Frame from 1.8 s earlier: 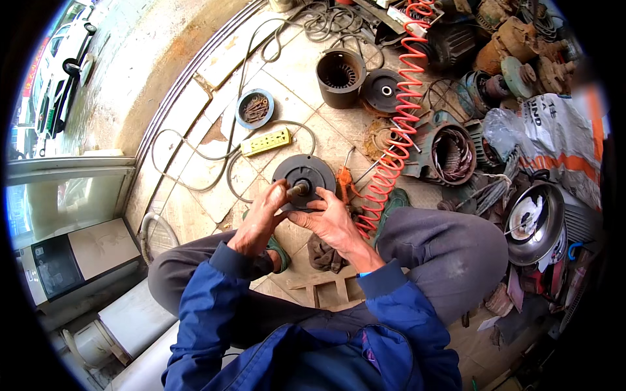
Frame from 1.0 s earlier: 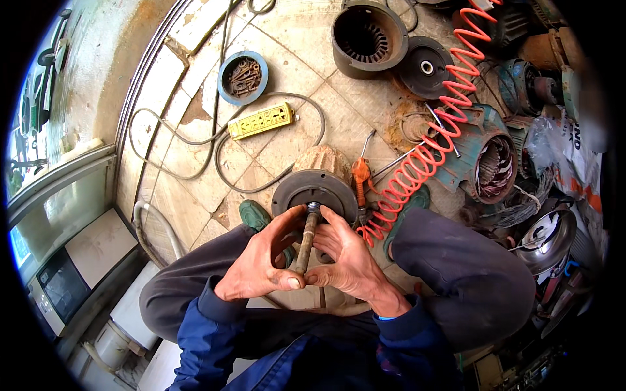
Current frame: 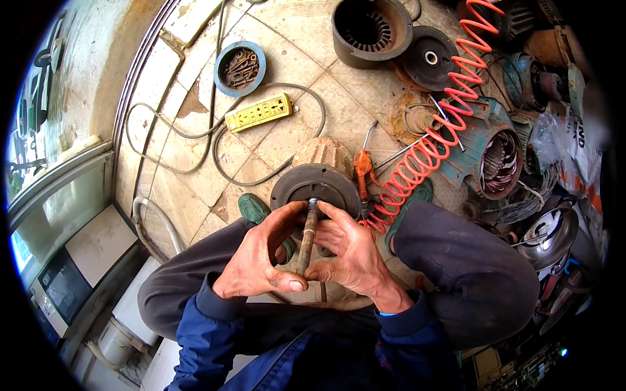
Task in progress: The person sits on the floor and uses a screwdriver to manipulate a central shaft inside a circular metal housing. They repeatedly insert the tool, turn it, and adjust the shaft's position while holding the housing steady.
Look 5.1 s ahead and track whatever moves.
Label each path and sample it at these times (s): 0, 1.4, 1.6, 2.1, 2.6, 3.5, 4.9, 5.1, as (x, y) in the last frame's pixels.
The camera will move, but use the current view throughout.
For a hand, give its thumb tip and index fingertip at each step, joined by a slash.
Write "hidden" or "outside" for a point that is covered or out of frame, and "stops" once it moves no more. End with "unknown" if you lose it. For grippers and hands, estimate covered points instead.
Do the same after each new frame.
left hand: (310, 290)/(303, 203) (309, 287)/(308, 202) (308, 287)/(307, 203) (291, 231)/(288, 193) (298, 202)/(275, 179) (312, 200)/(292, 182) stops
right hand: (305, 276)/(319, 205) (327, 231)/(313, 200) (325, 235)/(313, 201) (338, 217)/(354, 183) (325, 203)/(355, 173) (329, 200)/(348, 177) (330, 199)/(352, 174) (385, 172)/(376, 172)

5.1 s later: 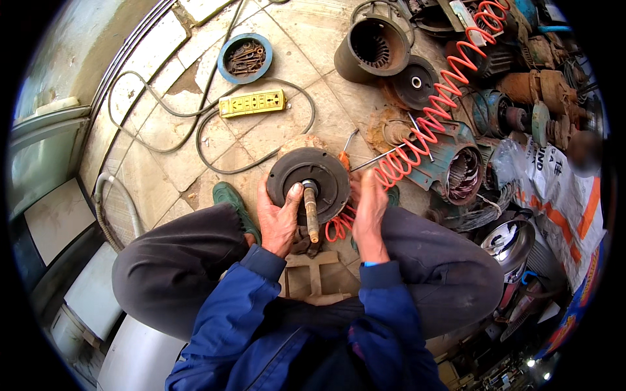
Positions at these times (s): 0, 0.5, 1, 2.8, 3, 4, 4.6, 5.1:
orange air blow gun with metal nozzle: (344, 158) (346, 157) (386, 152) (354, 246) (353, 244) (357, 235) stops
red coiled air hose: (437, 109) (437, 109) (433, 119) (429, 162) (430, 161) (443, 176) stops
left hand: (299, 184)/(280, 169) (302, 188)/(282, 171) (306, 182)/(285, 165) (306, 175)/(285, 156) (304, 175)/(284, 157) (310, 190)/(269, 152) (307, 192)/(270, 152) unknown
right hand: (367, 171)/(355, 172) (337, 171)/(352, 168) (379, 163)/(382, 161) (359, 261)/(375, 256) (360, 259)/(376, 254) (362, 253)/(380, 249) (357, 255)/(376, 250) (355, 253)/(375, 249)

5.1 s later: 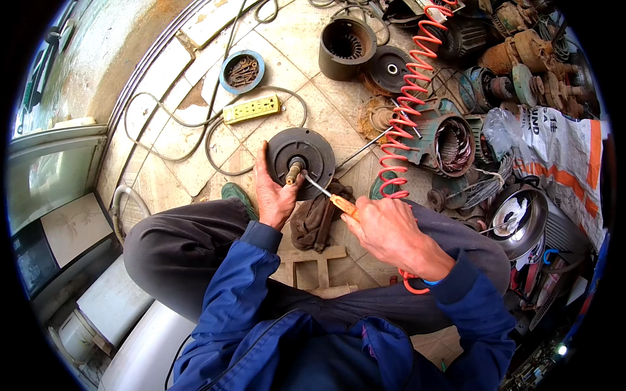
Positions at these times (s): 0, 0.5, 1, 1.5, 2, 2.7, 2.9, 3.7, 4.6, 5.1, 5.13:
orange air blow gun with metal nozzle: (341, 203) (340, 201) (344, 195) (346, 195) (386, 152) (334, 130) stops
red coiled air hose: (403, 121) (402, 121) (404, 120) (404, 121) (404, 106) (407, 82) stops
right hand: (346, 221)/(366, 217) (346, 217)/(365, 215) (345, 210)/(363, 212) (345, 211)/(366, 213) (376, 165)/(387, 171) (321, 170)/(314, 157) (320, 170)/(310, 158) (310, 176)/(307, 162) (295, 171)/(311, 167) stops

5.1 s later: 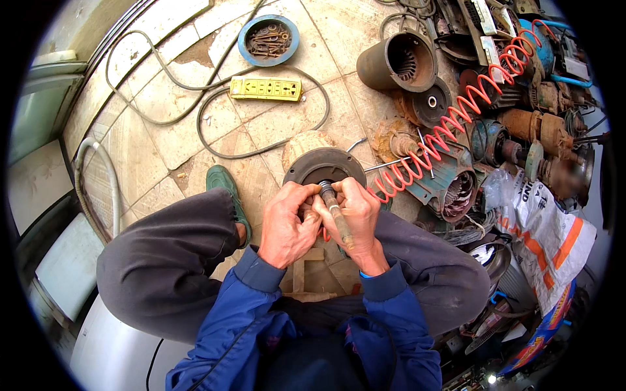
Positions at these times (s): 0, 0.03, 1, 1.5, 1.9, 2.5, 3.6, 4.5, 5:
orange air blow gun with metal nozzle: (355, 146) (355, 146) (355, 146) (355, 146) (355, 146) (355, 146) (355, 146) (351, 161) (353, 172)
red coiled air hose: (447, 125) (447, 125) (447, 125) (447, 125) (447, 125) (447, 125) (447, 125) (447, 125) (453, 155)
left hand: (310, 208)/(318, 188) (310, 208)/(317, 188) (317, 186)/(285, 164) (315, 183)/(291, 163) (318, 187)/(292, 162) (318, 184)/(292, 159) (316, 182)/(290, 157) (317, 198)/(317, 176) (318, 198)/(315, 173)
right hand: (318, 195)/(336, 192) (318, 194)/(335, 192) (335, 185)/(345, 176) (334, 181)/(344, 172) (335, 184)/(344, 172) (334, 183)/(346, 170) (371, 179)/(365, 180) (331, 181)/(342, 184) (332, 188)/(345, 183)

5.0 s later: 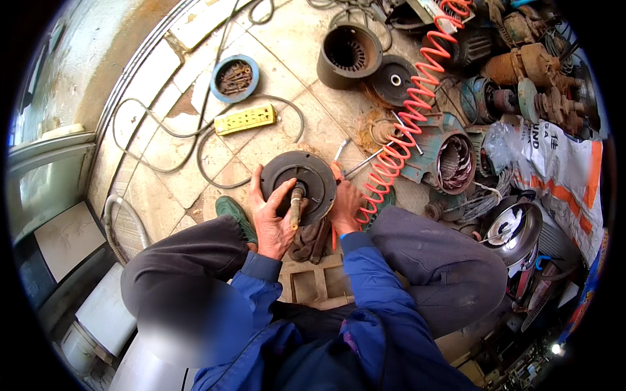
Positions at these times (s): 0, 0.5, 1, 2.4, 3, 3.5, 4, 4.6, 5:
orange air blow gun with metal nozzle: (336, 171) (400, 230) (343, 276) (325, 274) (330, 272) (338, 265) (338, 270) (348, 284) (354, 287)
red coiled air hose: (411, 119) (415, 145) (392, 180) (380, 184) (394, 189) (402, 192) (418, 202) (462, 252) (483, 278)
left hand: (302, 201)/(291, 179) (305, 192)/(298, 173) (307, 192)/(299, 173) (306, 192)/(298, 174) (305, 194)/(298, 175) (303, 196)/(297, 172) (306, 193)/(296, 173) (304, 192)/(290, 170) (305, 194)/(286, 167)
right hand: (332, 193)/(343, 186) (394, 207)/(394, 191) (372, 251)/(383, 246) (357, 250)/(373, 245) (354, 247)/(372, 241) (353, 240)/(374, 237) (350, 239)/(374, 237) (349, 242)/(371, 239) (346, 243)/(370, 240)

